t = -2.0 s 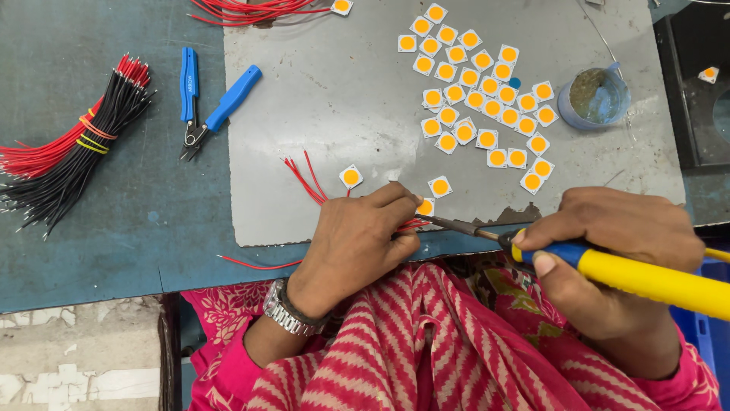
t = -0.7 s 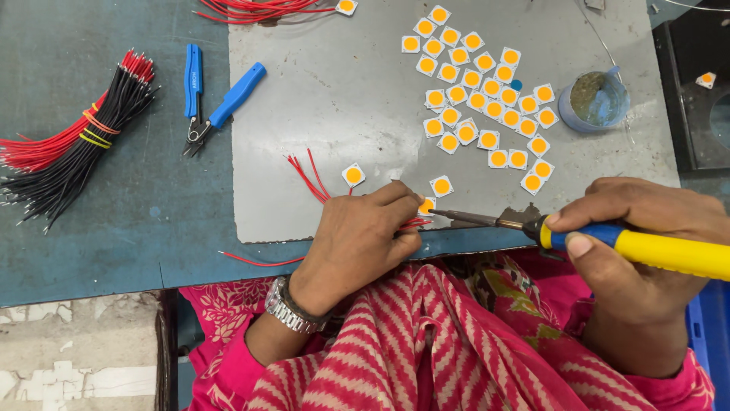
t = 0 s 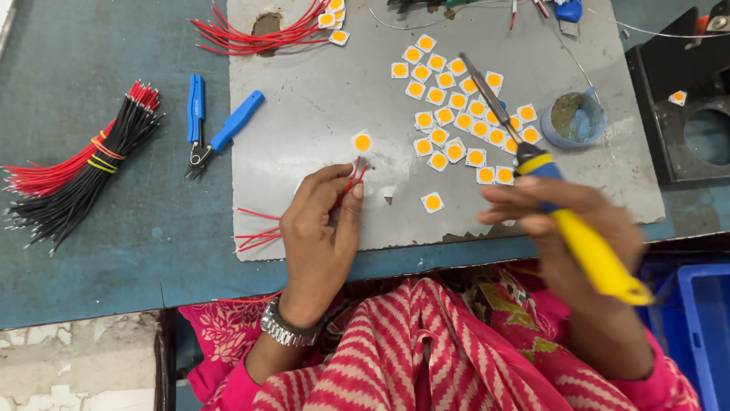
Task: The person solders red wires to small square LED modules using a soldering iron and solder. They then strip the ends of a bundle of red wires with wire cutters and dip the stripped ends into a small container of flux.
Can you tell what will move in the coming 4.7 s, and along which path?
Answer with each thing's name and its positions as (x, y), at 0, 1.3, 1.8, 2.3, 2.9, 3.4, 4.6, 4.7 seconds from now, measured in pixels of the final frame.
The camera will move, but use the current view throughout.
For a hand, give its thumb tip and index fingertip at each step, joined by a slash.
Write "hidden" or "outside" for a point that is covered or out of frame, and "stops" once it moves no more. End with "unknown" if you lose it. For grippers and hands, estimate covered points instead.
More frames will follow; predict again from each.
yellow and blue soldering iron: (550, 188) (489, 207) (612, 269) (572, 271) (585, 264) (570, 264) (597, 253) (588, 254)
few loose red wires: (344, 192) (395, 256) (396, 252) (397, 253) stops
square LED module: (362, 143) (335, 131) stops
square LED module: (432, 202) (421, 222) stops
left hand: (359, 186)/(352, 177) (403, 241)/(405, 224) (406, 242)/(406, 228) (407, 242)/(402, 234) (409, 241)/(404, 231) (409, 240)/(408, 228) (409, 240)/(402, 233) (411, 243)/(403, 234)
right hand: (531, 216)/(527, 184) (467, 217)/(464, 196) (608, 268)/(612, 250) (552, 261)/(557, 245) (565, 260)/(567, 249) (549, 258)/(548, 245) (583, 255)/(575, 231) (574, 260)/(570, 237)

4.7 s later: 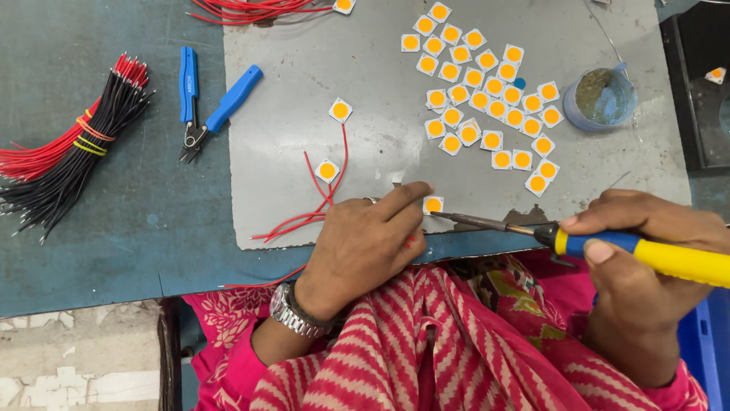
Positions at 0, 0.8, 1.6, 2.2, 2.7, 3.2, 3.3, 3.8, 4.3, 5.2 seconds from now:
yellow and blue soldering iron: (607, 244) (591, 246) (581, 146) (514, 156) (496, 181) (496, 186) (495, 186) (523, 193) (638, 259) (587, 264)
few loose red wires: (409, 241) (412, 238) (298, 230) (415, 209) (418, 231) (402, 242) (403, 236) (406, 237) (403, 235) (409, 232)
square LED module: (433, 205) (434, 205) (413, 146) (402, 156) stops
square LED module: (452, 144) (452, 144) (452, 144) (444, 188) (435, 205) stops
left hand: (419, 230)/(411, 220) (419, 229)/(420, 212) (396, 197)/(384, 181) (408, 213)/(422, 183) (409, 231)/(422, 213) (413, 226)/(411, 210) (414, 228)/(410, 211) (415, 230)/(415, 215) stops
right hand: (591, 250)/(588, 225) (567, 243)/(564, 217) (571, 176)/(577, 126) (459, 199)/(485, 168) (441, 218)/(468, 187) (443, 218)/(469, 191) (442, 219)/(469, 191) (491, 214)/(501, 189) (626, 254)/(628, 234) (567, 260)/(568, 238)

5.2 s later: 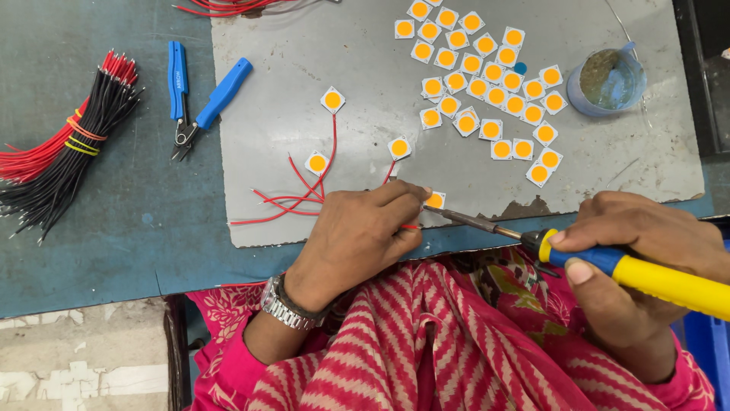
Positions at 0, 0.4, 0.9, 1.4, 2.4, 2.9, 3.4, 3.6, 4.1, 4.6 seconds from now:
yellow and blue soldering iron: (591, 257) (597, 253) (594, 251) (638, 234) (485, 135) (462, 136) (474, 159) (478, 162) (523, 182) (658, 249)
square LED module: (435, 201) (435, 201) (435, 201) (435, 200) (314, 105) stops
square LED module: (430, 118) (430, 118) (430, 118) (430, 118) (438, 166) (421, 176) (430, 190) stops
left hand: (414, 226)/(410, 212) (413, 225)/(415, 208) (414, 226)/(421, 204) (412, 221)/(416, 205) (410, 200)/(410, 187) (385, 184)/(377, 180) (408, 210)/(408, 193) (407, 212)/(399, 205) (412, 212)/(417, 194) (413, 208)/(410, 201)
right hand: (570, 252)/(571, 230) (573, 249)/(576, 228) (569, 247)/(572, 228) (615, 236)/(613, 213) (455, 180)/(471, 146) (420, 192)/(441, 146) (438, 202)/(457, 171) (442, 204)/(459, 174) (499, 207)/(514, 190) (677, 255)/(657, 230)

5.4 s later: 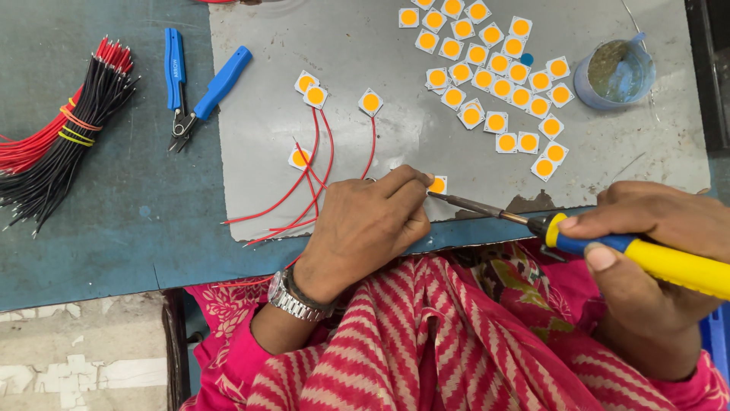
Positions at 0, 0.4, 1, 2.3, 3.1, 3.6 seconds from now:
yellow and blue soldering iron: (599, 242) (620, 233) (596, 237) (641, 230) (677, 199) (673, 215)
square LED module: (437, 185) (437, 185) (437, 186) (434, 185) (282, 131) (338, 120)
left hand: (417, 202)/(420, 190) (417, 203)/(420, 189) (417, 206)/(420, 191) (415, 204)/(412, 197) (264, 160)/(254, 165) (359, 202)/(294, 168)
right hand: (586, 242)/(588, 216) (603, 239)/(597, 215) (577, 238)/(578, 212) (647, 249)/(634, 227) (704, 235)/(672, 221) (716, 266)/(666, 218)

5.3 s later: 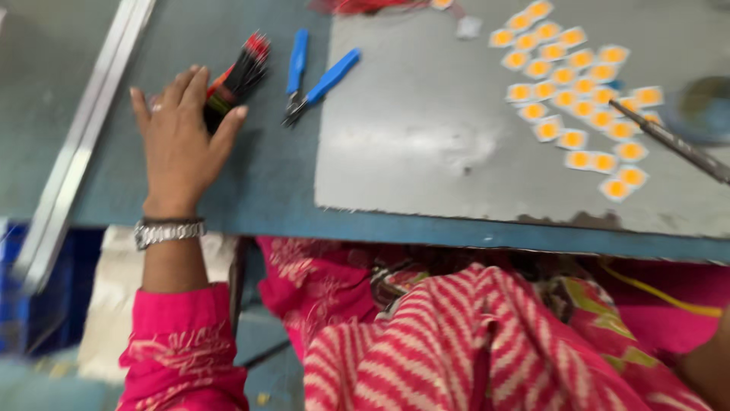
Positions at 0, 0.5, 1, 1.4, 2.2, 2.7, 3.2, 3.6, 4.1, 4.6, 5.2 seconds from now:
banded bundle of red and black wires: (222, 97) (208, 94) (154, 199) (369, 174) (423, 201) (463, 220) (463, 211) (457, 207) (451, 241) (235, 139) (267, 150)
small bunch of red wires: hidden hidden hidden hidden hidden hidden hidden (498, 164) (536, 177) (712, 168) (516, 189)
left hand: (238, 114)/(200, 74) (222, 94)/(205, 78) (96, 181)/(135, 162) (336, 148)/(382, 139) (415, 168)/(442, 161) (462, 191)/(474, 186) (472, 186)/(474, 182) (470, 189)/(471, 178) (463, 226)/(475, 219) (265, 151)/(232, 127) (501, 200)/(515, 211)

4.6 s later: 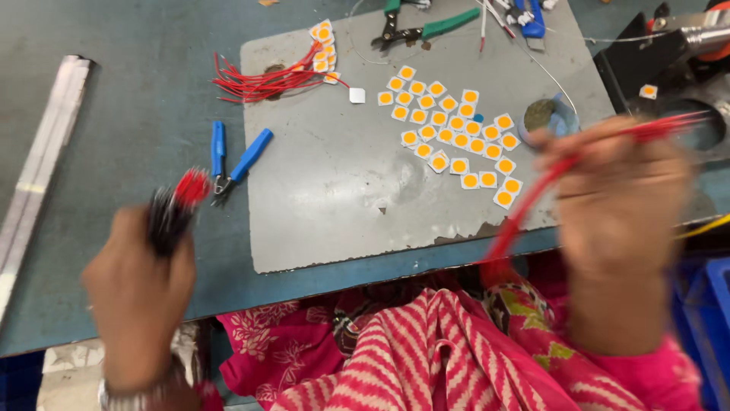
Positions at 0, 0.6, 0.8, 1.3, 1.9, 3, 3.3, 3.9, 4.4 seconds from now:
banded bundle of red and black wires: (169, 228) (201, 232) stops
small bunch of red wires: (559, 169) (434, 215) (429, 226) (432, 229) (437, 214) (428, 232) (429, 236) (426, 232) (388, 237)
left hand: (202, 233)/(165, 218) (423, 228)/(440, 234) (418, 234)/(427, 227) (427, 233)/(433, 227) (437, 211)/(445, 201) (430, 246)/(433, 233) (428, 250)/(430, 250) (423, 247)/(424, 254) (389, 250)/(383, 236)
right hand: (603, 145)/(593, 141) (437, 216)/(431, 200) (436, 231)/(439, 216) (475, 213)/(475, 199) (519, 204)/(474, 147) (434, 232)/(431, 180) (434, 236)/(436, 169) (432, 235)/(422, 192) (395, 228)/(392, 199)

